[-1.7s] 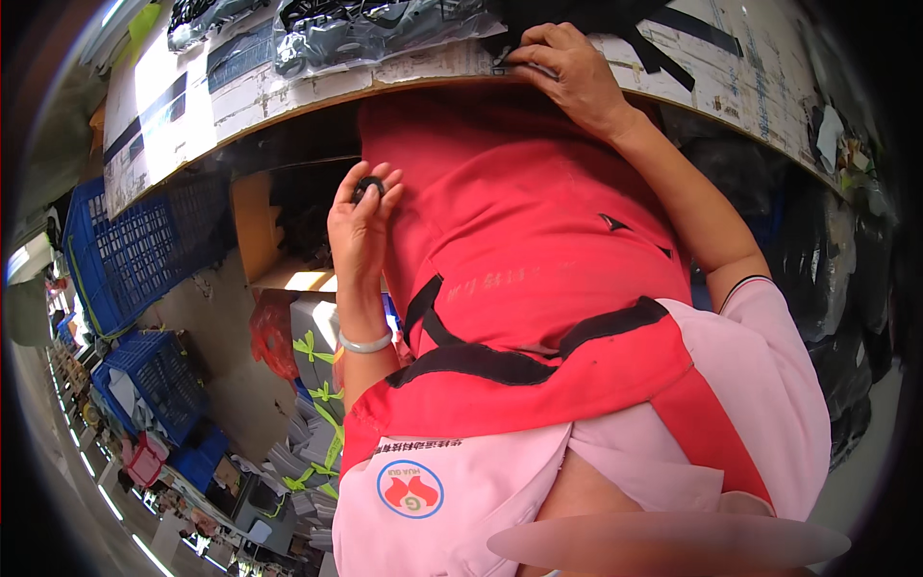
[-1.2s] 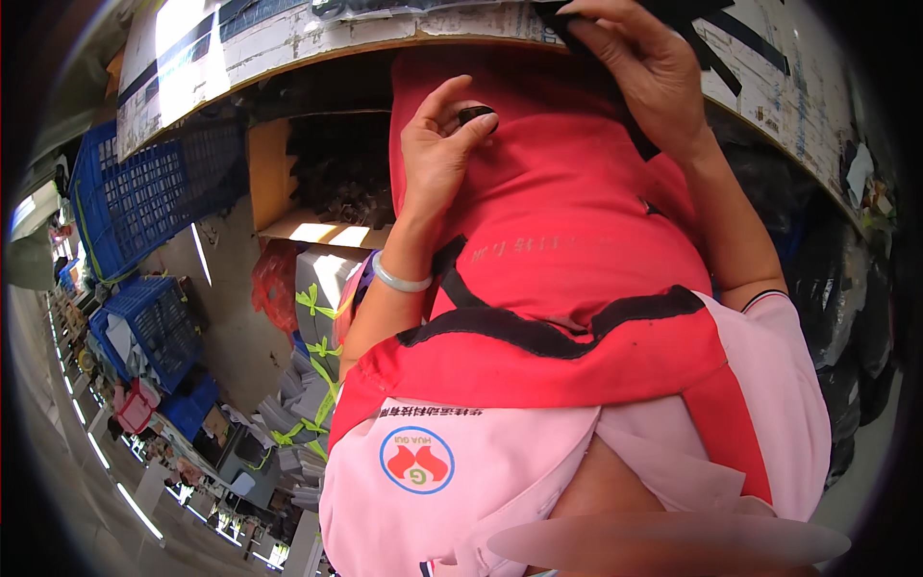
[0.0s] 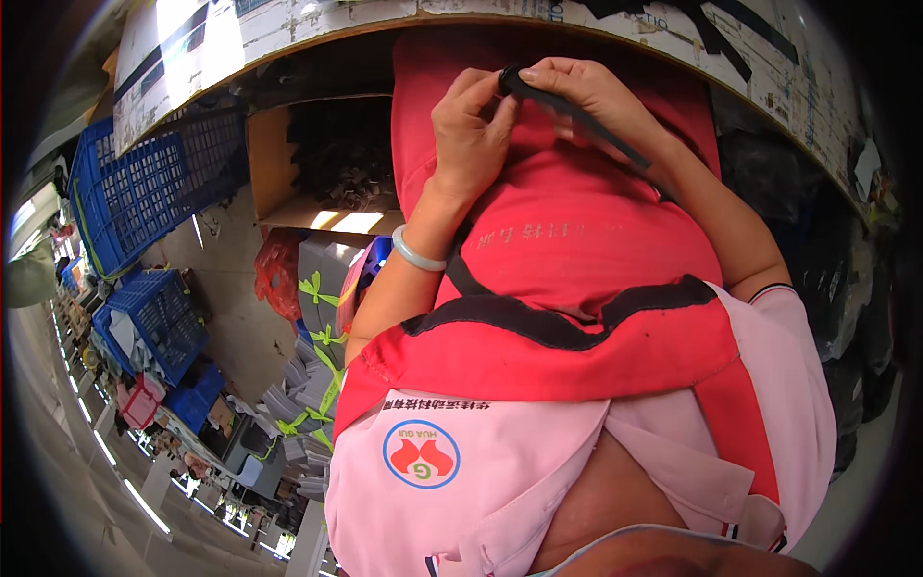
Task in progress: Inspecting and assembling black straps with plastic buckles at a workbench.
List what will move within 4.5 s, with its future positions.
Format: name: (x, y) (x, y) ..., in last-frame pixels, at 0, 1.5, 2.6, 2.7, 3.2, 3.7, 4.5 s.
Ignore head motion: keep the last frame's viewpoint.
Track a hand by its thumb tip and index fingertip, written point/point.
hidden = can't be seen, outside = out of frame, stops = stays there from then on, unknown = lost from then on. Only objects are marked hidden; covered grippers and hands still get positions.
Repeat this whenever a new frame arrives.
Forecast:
black strap: (577, 114) (523, 87) (532, 90) (533, 90) hidden hidden hidden
black plastic buckle: (508, 81) (508, 75) (538, 114) (538, 114) hidden hidden hidden
left hand: (517, 95)/(515, 84) (510, 90)/(506, 68) (525, 129)/(533, 109) (523, 129)/(531, 110) (334, 134)/(318, 107) outside (528, 2)/(530, 5)
right hand: (529, 78)/(527, 97) (537, 68)/(527, 66) (540, 65)/(542, 65) (539, 65)/(543, 64) (515, 115)/(513, 118) (526, 111)/(523, 111) (550, 11)/(539, 14)

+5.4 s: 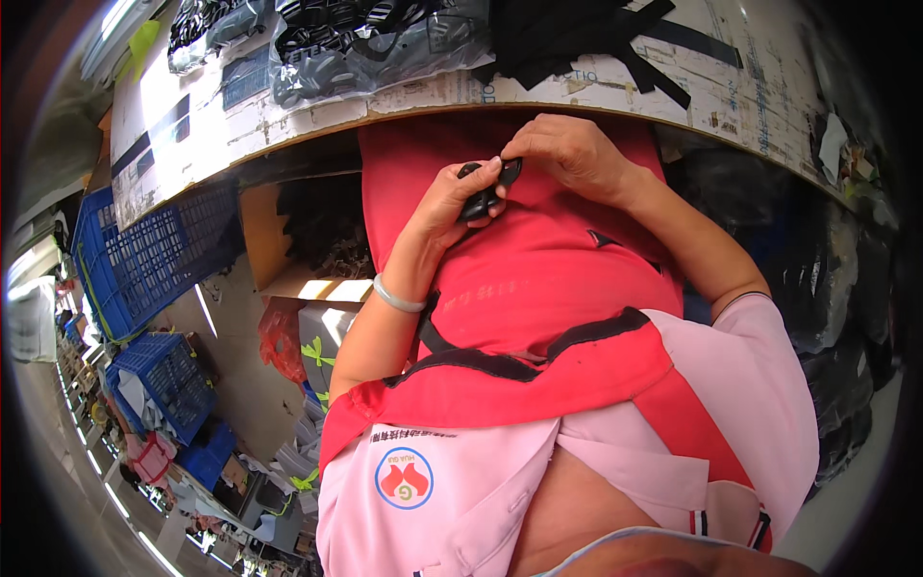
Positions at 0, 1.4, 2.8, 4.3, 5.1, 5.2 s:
handful of black plastic buckles: (480, 199) (457, 158) (467, 184) (459, 219) (450, 204) (450, 200)
black strap: hidden (553, 179) (505, 158) (489, 151) hidden hidden
black plastic buckle: (511, 170) (488, 128) (482, 134) (483, 172) hidden hidden
left hand: (496, 162)/(499, 180) (489, 142)/(487, 134) (481, 148)/(479, 139) (463, 182)/(470, 167) (465, 182)/(463, 157) (466, 175)/(468, 162)
right hand: (533, 153)/(516, 151) (512, 131)/(510, 145) (506, 144)/(514, 150) (497, 116)/(500, 116) (477, 171)/(473, 177) (478, 166)/(478, 173)

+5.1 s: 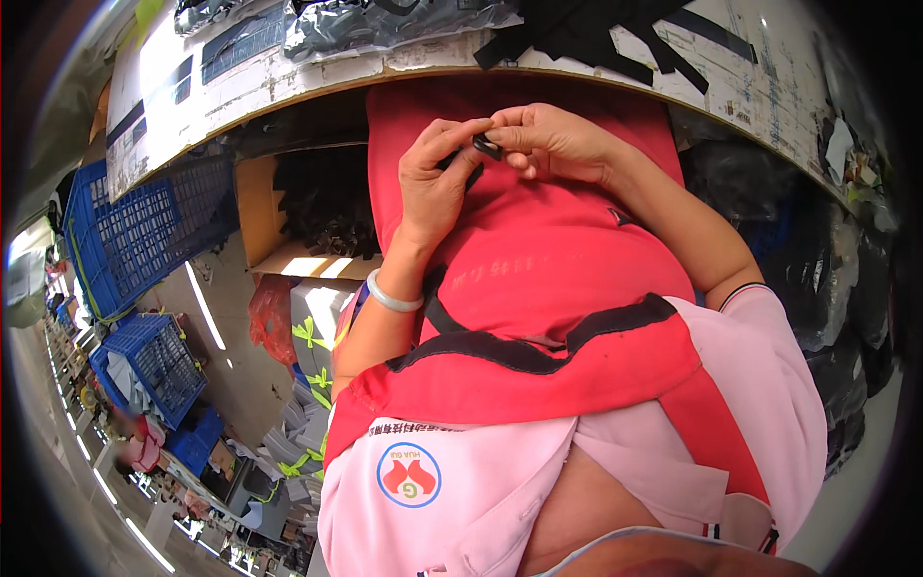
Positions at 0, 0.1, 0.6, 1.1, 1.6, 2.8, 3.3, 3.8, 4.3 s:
handful of black plastic buckles: (464, 167) (465, 163) (479, 170) (465, 145) (476, 167) (471, 175) (471, 182) (479, 173) (462, 173)
black strap: hidden hidden (567, 54) (555, 167) (562, 158) (509, 155) (430, 93) hidden hidden
black plastic buckle: (487, 146) (489, 134) (496, 120) (496, 110) (496, 116) (510, 140) (414, 116) hidden hidden
left hand: (482, 145)/(481, 119) (483, 138)/(486, 124) (486, 122)/(498, 124) (495, 124)/(493, 114) (478, 120)/(489, 113) (504, 154)/(501, 138) (470, 142)/(476, 126) (515, 173)/(476, 100) (493, 163)/(498, 136)
right hand: (496, 133)/(490, 141) (497, 128)/(496, 137) (584, 63)/(585, 48) (522, 112)/(520, 127) (510, 101)/(500, 107) (514, 118)/(510, 119) (455, 69)/(451, 52) (490, 167)/(500, 168) (503, 140)/(501, 151)

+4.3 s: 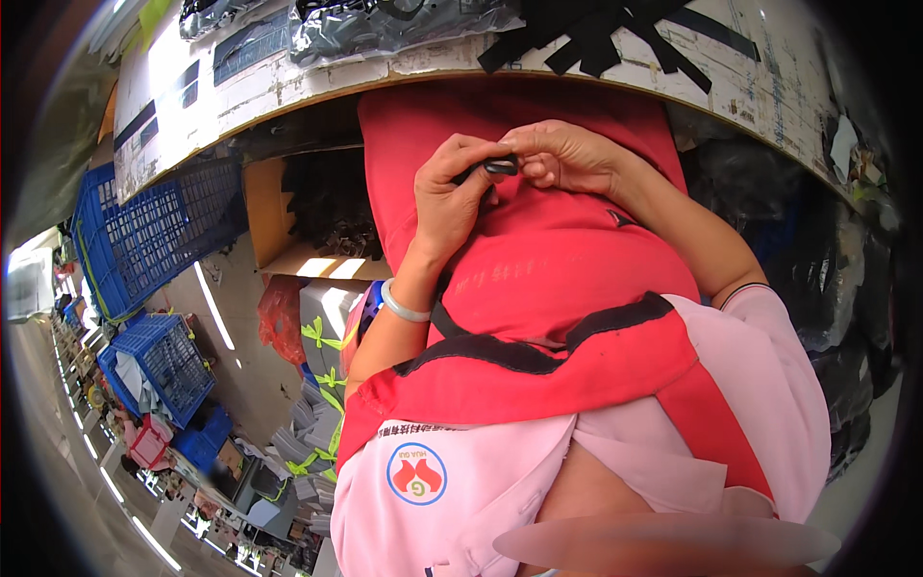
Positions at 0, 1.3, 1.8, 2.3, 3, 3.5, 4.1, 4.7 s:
handful of black plastic buckles: (467, 175) (478, 142) (480, 156) (485, 153) (484, 171) (452, 173) (484, 176) (481, 197)
black strap: hidden (555, 148) (539, 145) (517, 128) (514, 150) (494, 88) hidden hidden
black plastic buckle: (500, 166) (495, 102) (490, 115) (487, 102) (511, 134) (490, 117) hidden hidden
left hand: (498, 165)/(503, 138) (498, 119)/(496, 106) (480, 112)/(496, 109) (486, 108)/(488, 104) (499, 141)/(502, 126) (441, 134)/(458, 121) (487, 152)/(486, 112) (489, 153)/(506, 170)
right hand: (508, 142)/(506, 152) (518, 100)/(511, 116) (507, 111)/(501, 108) (522, 119)/(529, 128) (518, 112)/(518, 118) (504, 65)/(512, 59) (496, 143)/(502, 141) (518, 165)/(509, 149)

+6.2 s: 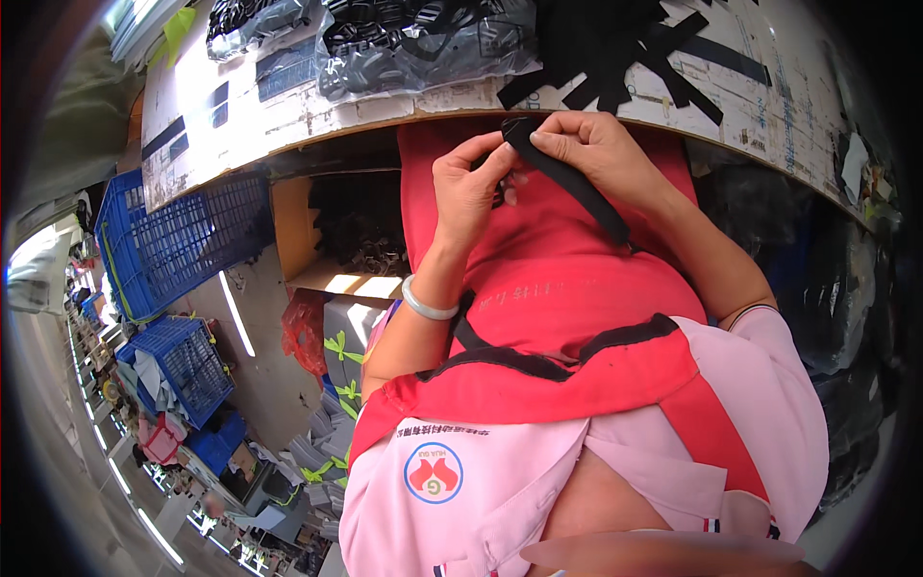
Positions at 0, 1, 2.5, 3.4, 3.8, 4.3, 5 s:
black strap: (574, 182) (547, 174) (533, 180) hidden hidden hidden hidden
black plastic buckle: (513, 131) (514, 139) (537, 188) hidden hidden hidden hidden
black strap: hidden hidden hidden (498, 104) (540, 197) (545, 207) (529, 190)
black plastic buckle: hidden hidden hidden (451, 183) (469, 178) (477, 193) (487, 171)
left hand: (510, 146)/(516, 139) (507, 146)/(522, 150) (524, 194)/(533, 184) (447, 189)/(451, 175) (453, 176)/(474, 188) (462, 181)/(481, 197) (480, 179)/(503, 185)
right hand: (537, 141)/(532, 151) (539, 147)/(530, 135) (542, 149)/(543, 140) (522, 117)/(517, 106) (502, 172)/(500, 173) (498, 189)/(500, 197) (506, 170)/(504, 163)

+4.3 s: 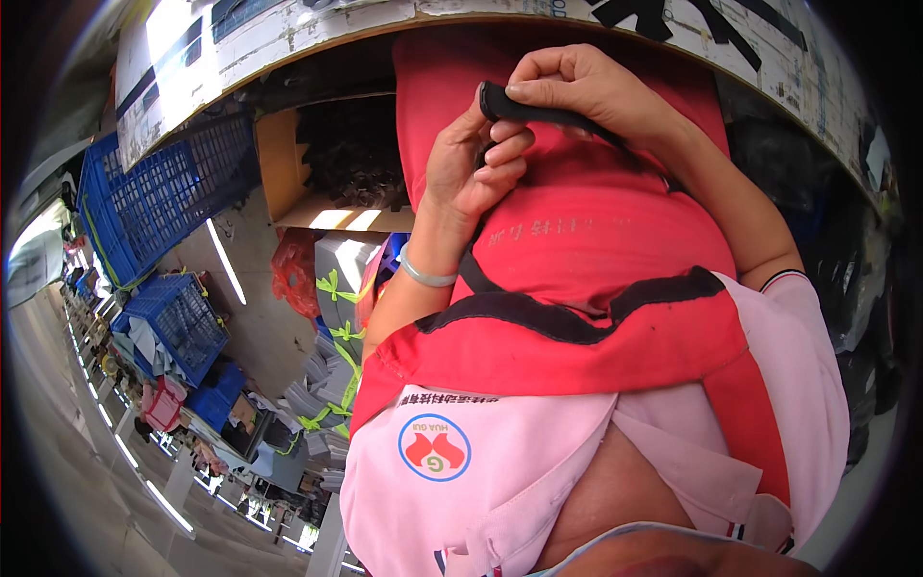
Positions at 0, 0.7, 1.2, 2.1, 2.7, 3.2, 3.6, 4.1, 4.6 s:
black strap: (573, 120) (552, 100) (535, 96) (532, 110) (408, 152) hidden hidden hidden hidden
black plastic buckle: (489, 101) (502, 76) (502, 68) (535, 110) (395, 169) hidden hidden hidden hidden
black strap: hidden hidden hidden hidden hidden (649, 20) (630, 67) (596, 143) (594, 124)
black plastic buckle: (483, 153) (491, 145) (486, 143) (477, 139) (465, 122) (456, 109) (489, 97) (517, 103) (522, 83)
left hand: (471, 88)/(495, 105) (493, 85)/(520, 95) (502, 83)/(502, 70) (523, 120)/(526, 102) (379, 169)/(380, 149) (465, 121)/(458, 86) (504, 99)/(516, 80) (498, 101)/(510, 75) (525, 101)/(524, 90)
right hand: (518, 93)/(518, 104) (527, 74)/(523, 68) (534, 80)/(546, 91) (543, 82)/(540, 88) (558, 86)/(553, 74) (654, 32)/(644, 12) outside (551, 108)/(545, 102) (547, 87)/(549, 105)

